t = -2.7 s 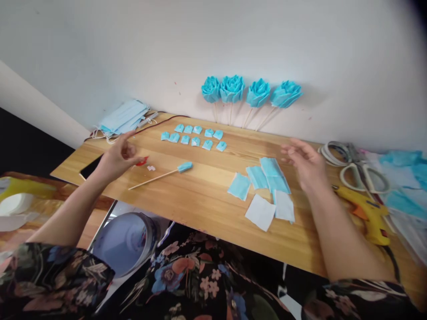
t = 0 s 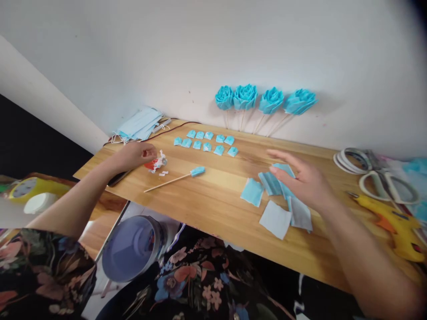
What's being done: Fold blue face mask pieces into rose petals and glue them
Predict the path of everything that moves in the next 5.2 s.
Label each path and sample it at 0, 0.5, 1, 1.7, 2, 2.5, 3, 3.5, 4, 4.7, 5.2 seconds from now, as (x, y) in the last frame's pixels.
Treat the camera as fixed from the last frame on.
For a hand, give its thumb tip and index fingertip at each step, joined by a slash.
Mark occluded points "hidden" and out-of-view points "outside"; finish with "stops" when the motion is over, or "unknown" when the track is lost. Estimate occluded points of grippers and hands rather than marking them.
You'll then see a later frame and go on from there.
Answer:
blue mask square: (252, 192) (252, 192) (252, 192) (252, 192) (252, 192) (275, 205) (256, 186) (285, 156) (252, 169) (254, 171) (255, 173)
left hand: (156, 157)/(154, 160) (159, 152)/(165, 151) (158, 153)/(174, 141) (256, 190)/(263, 192) (251, 197)/(255, 203) (271, 228)/(273, 229) (256, 213)/(258, 211) (253, 177)/(256, 176) (248, 168)/(254, 171) (257, 179)/(250, 179) (253, 171)/(247, 177)
right hand: (270, 168)/(265, 151) (297, 171)/(291, 158) (319, 161)/(311, 150) (315, 191)/(298, 180) (314, 227)/(293, 215) (309, 231)/(289, 223) (292, 200)/(285, 184) (293, 159)/(289, 164) (272, 168)/(271, 173) (286, 163)/(257, 163) (264, 172)/(260, 158)

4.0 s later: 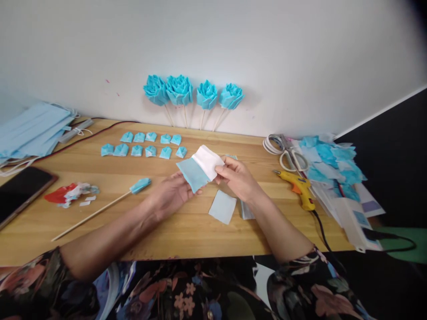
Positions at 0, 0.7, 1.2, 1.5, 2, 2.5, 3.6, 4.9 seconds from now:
left hand: (194, 171)/(201, 172) (203, 183)/(197, 182) (197, 174)/(194, 181) (193, 169)/(192, 173) (192, 168)/(191, 173) (192, 168)/(191, 175) (191, 166)/(190, 174) (191, 168)/(193, 170)
right hand: (214, 167)/(215, 172) (225, 161)/(201, 164) (208, 174)/(204, 158) (207, 172)/(204, 159) (208, 171)/(201, 157) (207, 172)/(205, 154) (205, 178)/(200, 154) (209, 166)/(212, 140)

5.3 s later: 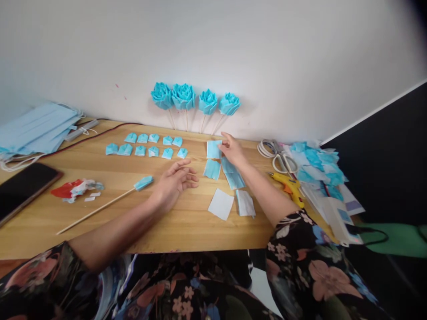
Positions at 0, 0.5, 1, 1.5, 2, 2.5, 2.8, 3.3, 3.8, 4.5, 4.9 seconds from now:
blue mask square: (228, 166) (228, 166) (226, 176) (223, 176) (219, 178) (223, 176) (219, 170) (219, 167) (223, 170) (226, 152) (223, 164)
left hand: (190, 169)/(190, 162) (198, 177)/(200, 178) (198, 177)/(200, 178) (201, 185)/(210, 184) (195, 181)/(203, 176) (214, 190)/(219, 186) (211, 176)/(210, 178) (213, 169)/(207, 169) (214, 171)/(210, 164) (206, 170)/(198, 150) (204, 161)/(195, 143)
right hand: (219, 145)/(219, 133) (229, 152)/(224, 149) (229, 168)/(222, 164) (233, 169)/(222, 173) (237, 169)/(227, 165) (230, 176)/(228, 177) (235, 168)/(232, 164) (237, 162)/(230, 156) (223, 166)/(215, 153) (238, 161)/(224, 150) (239, 162)/(221, 151)

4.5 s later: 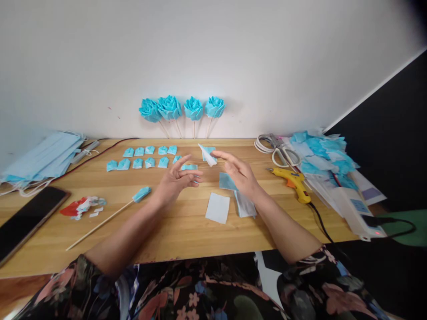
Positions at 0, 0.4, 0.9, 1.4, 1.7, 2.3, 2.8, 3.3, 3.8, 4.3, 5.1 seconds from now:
blue mask square: (210, 150) (210, 150) (210, 150) (210, 150) (210, 150) (210, 150) (210, 150) (210, 150) (210, 150) (210, 150) (194, 152)
blue mask square: (189, 167) (189, 167) (189, 167) (189, 167) (189, 167) (189, 167) (189, 167) (188, 177) (186, 189) (192, 187) (192, 187)
blue mask square: (207, 156) (204, 168) (193, 177) (202, 185) (205, 178) (234, 165) (230, 169) stops
left hand: (197, 175)/(190, 156) (192, 167)/(184, 150) (193, 172)/(184, 153) (197, 179)/(195, 157) (200, 178)/(192, 157) (194, 176)/(189, 159) (180, 166)/(177, 151) (174, 161)/(172, 150) (169, 159)/(168, 147) (174, 162)/(174, 150) (181, 161)/(175, 149)
right hand: (224, 163)/(212, 153) (226, 163)/(209, 154) (205, 192)/(193, 167) (209, 176)/(209, 177) (212, 169)/(214, 171) (240, 154)/(241, 146) (232, 166)/(232, 170) (199, 173)/(205, 175) (199, 183)/(196, 180) (218, 147)/(213, 147) (201, 149)/(203, 149)

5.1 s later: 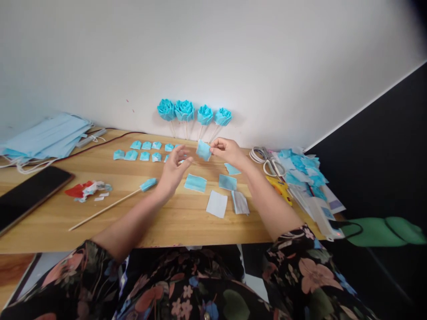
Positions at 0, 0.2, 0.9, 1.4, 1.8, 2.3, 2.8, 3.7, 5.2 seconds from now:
blue mask square: (204, 151) (200, 159) (208, 160) (205, 166) (202, 165) stops
left hand: (192, 157)/(186, 146) (195, 157)/(195, 153) (188, 154)/(190, 152) (191, 158)/(190, 154) (190, 159)/(189, 153) (191, 159)/(189, 154) (191, 161)/(189, 154) (192, 162)/(191, 155) (211, 169)/(220, 167)
right hand: (209, 149)/(210, 150) (208, 156)/(209, 156) (211, 154)/(212, 155) (208, 159)/(206, 153) (209, 161)/(204, 152) (239, 159)/(235, 159) (235, 156)/(234, 155) (234, 162)/(230, 154) (242, 157)/(236, 152)

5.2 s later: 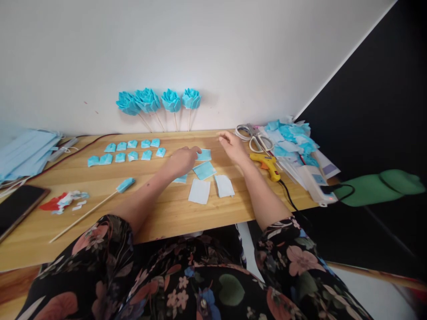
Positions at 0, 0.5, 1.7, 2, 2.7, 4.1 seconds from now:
blue mask square: (204, 156) (201, 155) (195, 153) stops
blue mask square: (204, 170) (204, 170) (202, 170) (194, 170) (195, 156) (202, 170)
left hand: (191, 158)/(201, 154) (186, 154)/(197, 150) (181, 161)/(189, 154) (195, 165)/(194, 149) (186, 159)/(181, 138) (191, 168)/(202, 160)
right hand: (221, 139)/(216, 135) (213, 152)/(207, 152) (203, 163)/(200, 165) (199, 161)/(199, 162) (203, 153)/(198, 141) (294, 165)/(288, 160)

